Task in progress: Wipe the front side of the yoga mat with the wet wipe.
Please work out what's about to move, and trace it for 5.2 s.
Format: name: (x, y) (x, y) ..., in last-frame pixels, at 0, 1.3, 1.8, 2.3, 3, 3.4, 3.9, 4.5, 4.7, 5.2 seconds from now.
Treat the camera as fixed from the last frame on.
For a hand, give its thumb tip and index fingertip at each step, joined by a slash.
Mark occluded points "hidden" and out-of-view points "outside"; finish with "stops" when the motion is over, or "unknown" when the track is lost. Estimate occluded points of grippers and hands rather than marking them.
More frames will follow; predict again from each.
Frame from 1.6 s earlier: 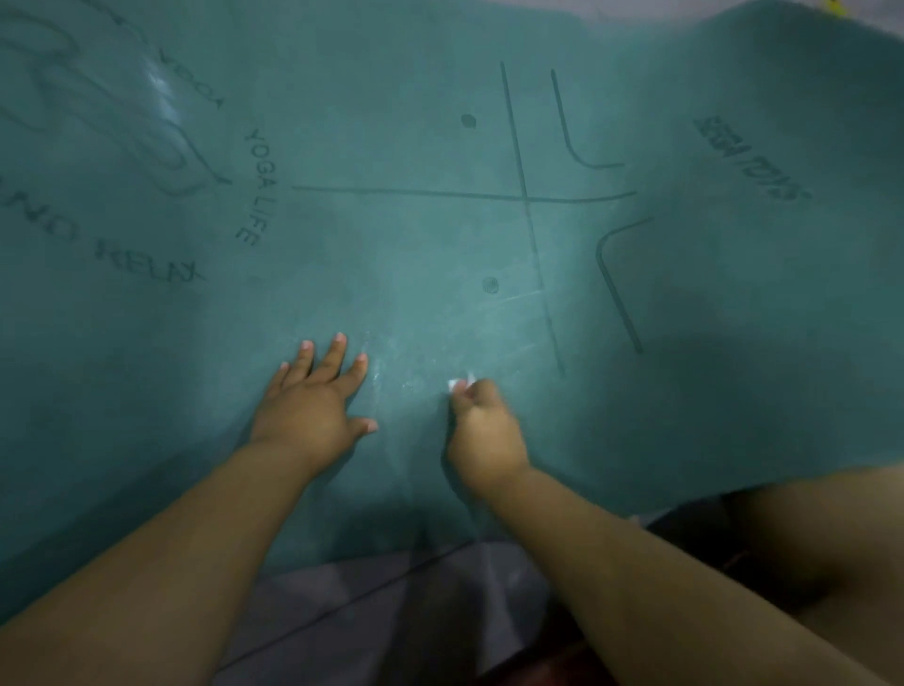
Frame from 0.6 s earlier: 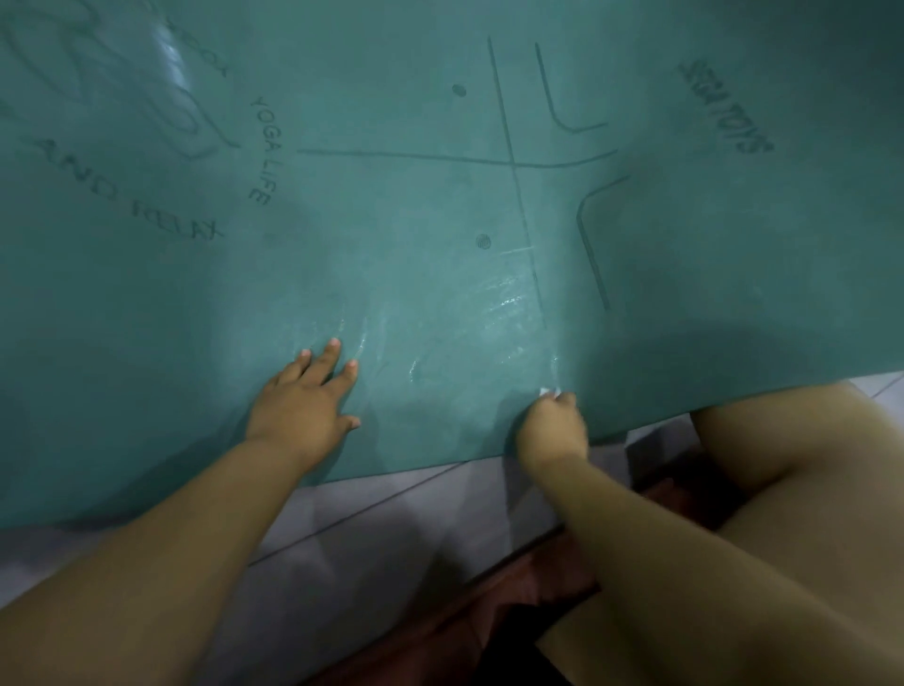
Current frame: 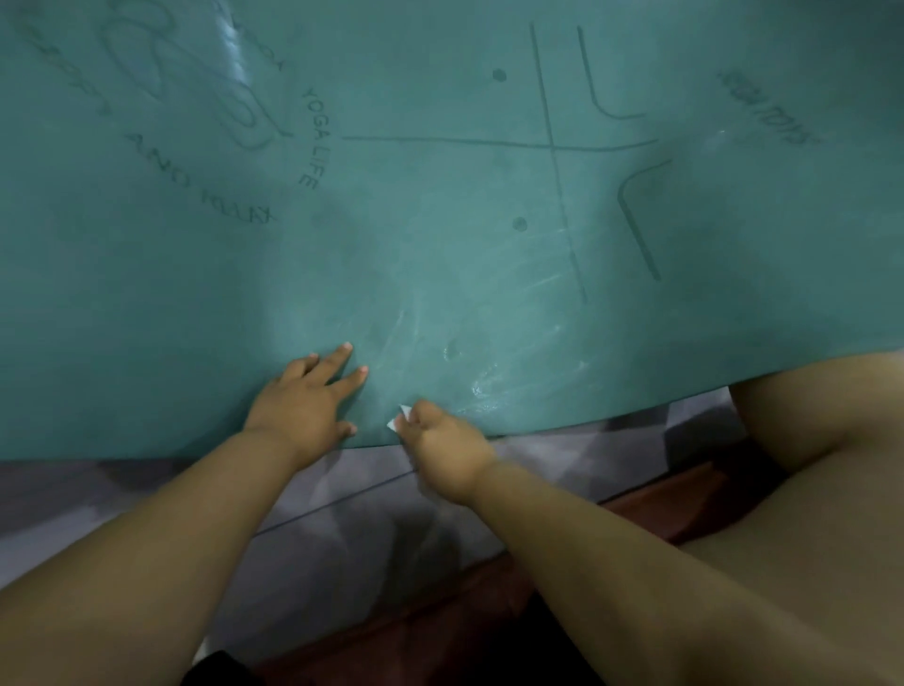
white wet wipe: (400, 419) (418, 289) (353, 336) (353, 212) (333, 183) (383, 203) (450, 229) (426, 295) (329, 399) (338, 409)
left hand: (360, 420)/(365, 358) (299, 329)/(297, 305) (304, 262)/(297, 228) (308, 228)/(290, 197) (309, 221)/(301, 192) (307, 219)/(300, 192) (304, 224)/(297, 191) (285, 346)/(291, 299) (285, 363)/(291, 313) (297, 398)/(300, 344)
right hand: (410, 438)/(407, 419) (405, 308)/(404, 297) (345, 345)/(345, 349) (357, 224)/(356, 225) (362, 187)/(337, 171) (382, 225)/(379, 214) (456, 245)/(450, 233) (422, 311)/(420, 308) (351, 439)/(335, 409) (352, 426)/(349, 414)

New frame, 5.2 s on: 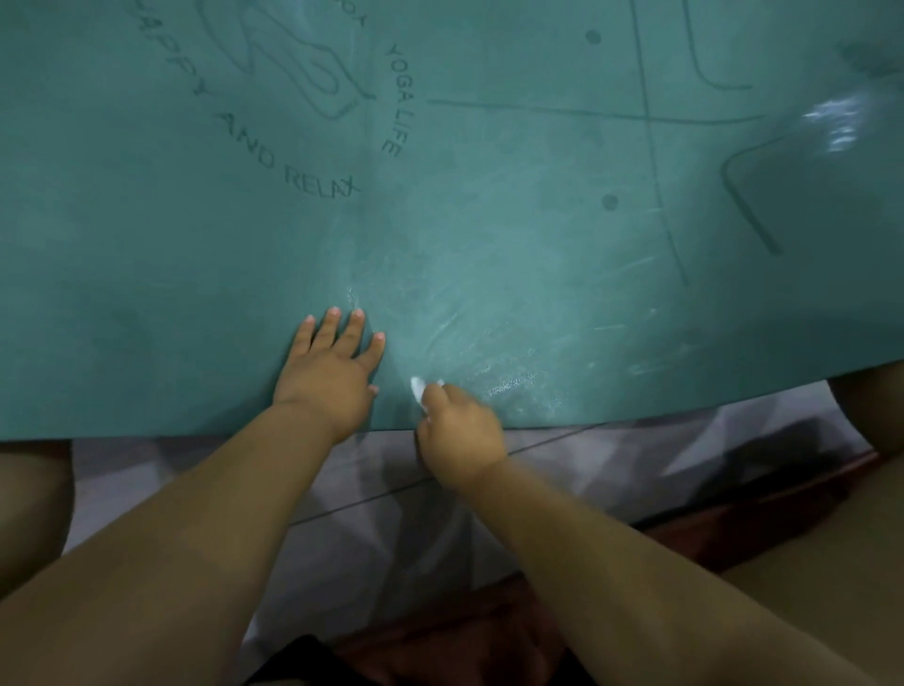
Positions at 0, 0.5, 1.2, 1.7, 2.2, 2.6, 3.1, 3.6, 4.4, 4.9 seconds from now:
green yoga mat: (282, 50) (282, 50) (282, 50) (276, 45) (299, 28) (457, 88) (474, 169) (442, 170) stops
white wet wipe: (420, 390) (482, 396) (488, 395) (521, 342) outside outside (849, 313) (699, 239) (561, 153) (573, 143)
left hand: (379, 377)/(382, 321) (385, 424)/(385, 342) (335, 403)/(369, 360) (299, 388)/(306, 342) (361, 339)/(415, 253) (687, 377)/(686, 339) (607, 468)/(600, 436) (521, 328)/(505, 267) (503, 304)/(481, 203) (504, 302)/(479, 201)
right hand: (434, 410)/(429, 397) (492, 406)/(494, 395) (502, 429)/(496, 369) (562, 369)/(546, 343) outside outside (869, 334)/(881, 360) (718, 243)/(699, 232) (566, 180)/(559, 158) (578, 176)/(575, 143)

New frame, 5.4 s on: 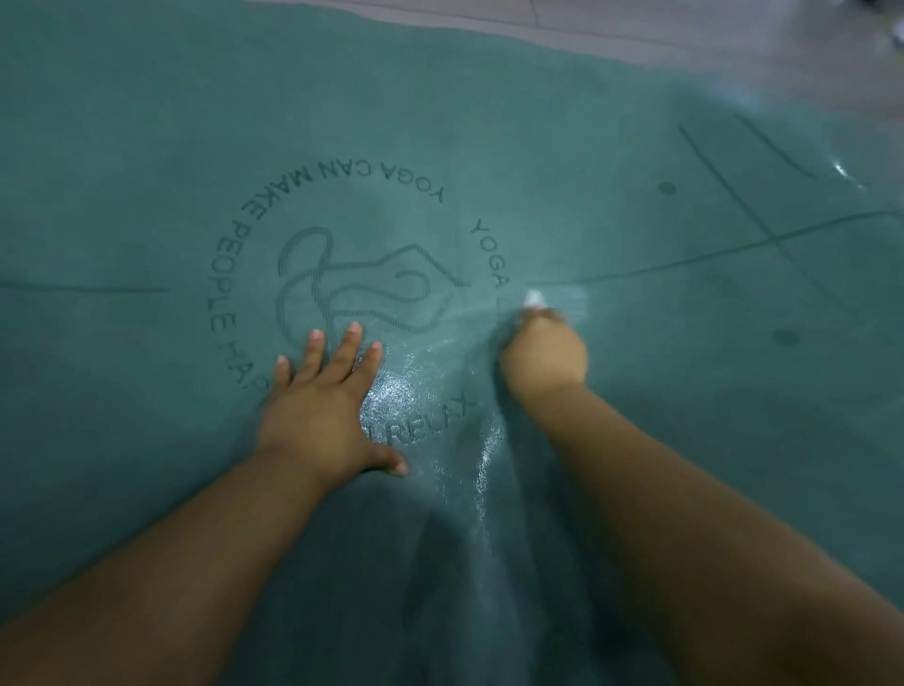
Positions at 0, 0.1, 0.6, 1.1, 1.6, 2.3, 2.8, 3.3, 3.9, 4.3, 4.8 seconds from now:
white wet wipe: (535, 300) (416, 347) (427, 400) (411, 447) (399, 523) (388, 645) (438, 653) (540, 662) (500, 599) outside outside
left hand: (414, 461)/(376, 330) (415, 461)/(374, 329) (413, 461)/(373, 332) (413, 462)/(376, 338) (375, 600)/(384, 440) (347, 640)/(352, 474) (341, 634)/(347, 485) (331, 649)/(332, 530) outside/(202, 612) outside/(217, 593) outside/(229, 555)
right hand: (532, 341)/(541, 294) (430, 395)/(418, 331) (438, 460)/(426, 392) (423, 516)/(415, 442) (397, 576)/(405, 494) outside/(396, 666) outside/(438, 621) outside/(530, 663) (512, 649)/(507, 568) outside outside

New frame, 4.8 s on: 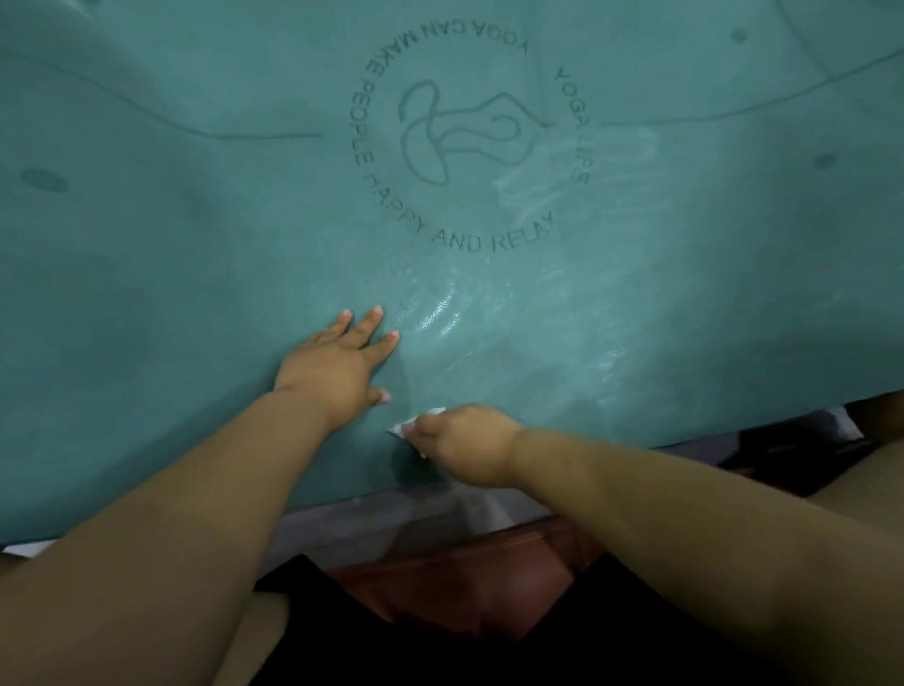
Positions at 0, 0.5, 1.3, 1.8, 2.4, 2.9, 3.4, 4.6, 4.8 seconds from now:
white wet wipe: (408, 427) (413, 345) (545, 181) (505, 161) (486, 123) (387, 201) (379, 322) (472, 370) (563, 343)
left hand: (394, 389)/(395, 317) (378, 354)/(348, 274) (341, 270)/(332, 223) (342, 260)/(334, 214) (339, 231)/(320, 187) (334, 281)/(307, 217) (337, 319)/(301, 240) (346, 378)/(334, 300) (357, 420)/(349, 336)
right hand: (424, 438)/(401, 417) (431, 366)/(405, 330) (550, 208)/(548, 168) (520, 182)/(510, 151) (494, 153)/(472, 116) (403, 224)/(367, 187) (412, 361)/(374, 326) (483, 382)/(466, 349) (560, 379)/(562, 338)

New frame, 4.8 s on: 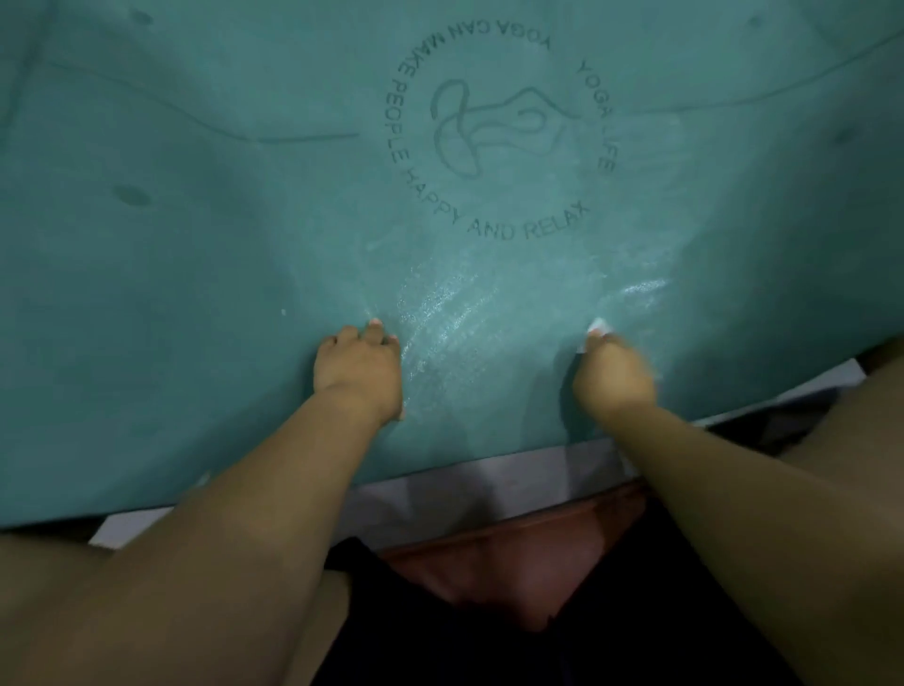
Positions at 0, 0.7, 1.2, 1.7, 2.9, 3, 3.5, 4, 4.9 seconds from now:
green yoga mat: (501, 124) (501, 124) (502, 129) (502, 134) (634, 79) stops
white wet wipe: (596, 330) (535, 411) (568, 400) (649, 243) outside (870, 231) (672, 201) (605, 105) (490, 135)
left hand: (403, 406)/(392, 328) (418, 477)/(407, 368) (410, 400)/(411, 383) (400, 424)/(417, 337) (580, 389)/(571, 321) (551, 385)/(540, 320) (441, 317)/(430, 275) (437, 220)/(414, 163) (425, 219)/(397, 177)
right hand: (595, 364)/(595, 324) (553, 423)/(531, 391) (563, 430)/(563, 400) (703, 257)/(662, 228) (890, 238)/outside (854, 233)/(883, 265) (690, 209)/(661, 196) (607, 92)/(622, 124) (513, 171)/(493, 160)

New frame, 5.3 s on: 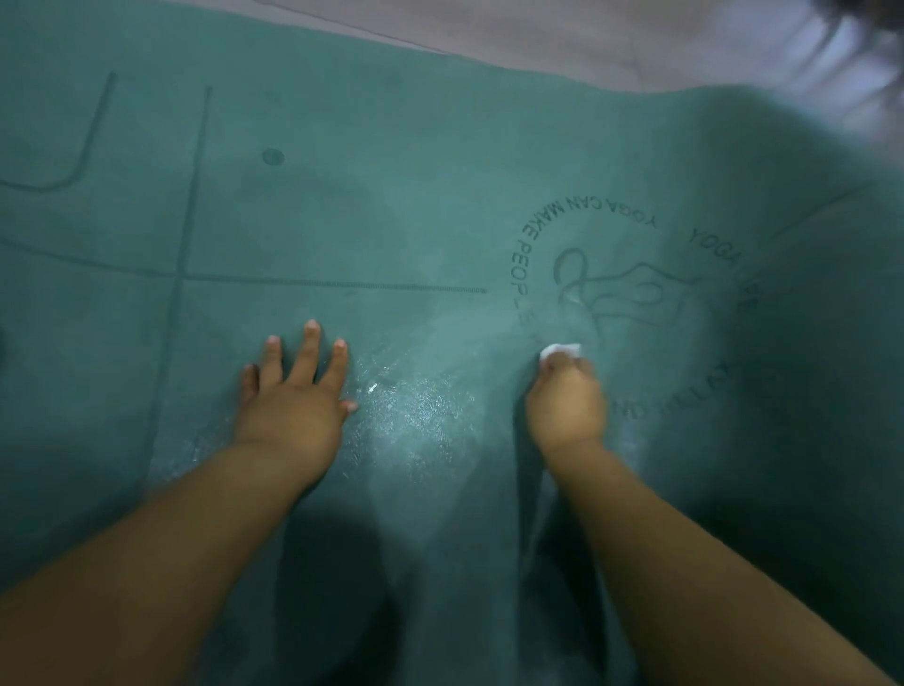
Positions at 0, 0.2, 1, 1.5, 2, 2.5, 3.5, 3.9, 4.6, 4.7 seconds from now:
white wet wipe: (559, 351) (412, 429) (572, 462) (605, 537) (609, 592) (620, 648) (472, 503) (385, 461) (484, 359) (342, 395)
left hand: (350, 389)/(341, 333) (354, 415)/(350, 358) (354, 475)/(348, 406) (336, 570)/(329, 473) (311, 645)/(322, 529) outside/(312, 563) (174, 660)/(193, 543) (155, 541)/(160, 459) (169, 516)/(172, 442) (180, 480)/(180, 415)
right hand: (553, 378)/(545, 361) (434, 490)/(414, 448) (545, 491)/(543, 479) (584, 561)/(574, 545) (596, 634)/(595, 588) outside/(611, 636) (462, 549)/(457, 516) (391, 503)/(376, 455) (485, 387)/(485, 371) (330, 439)/(332, 412)

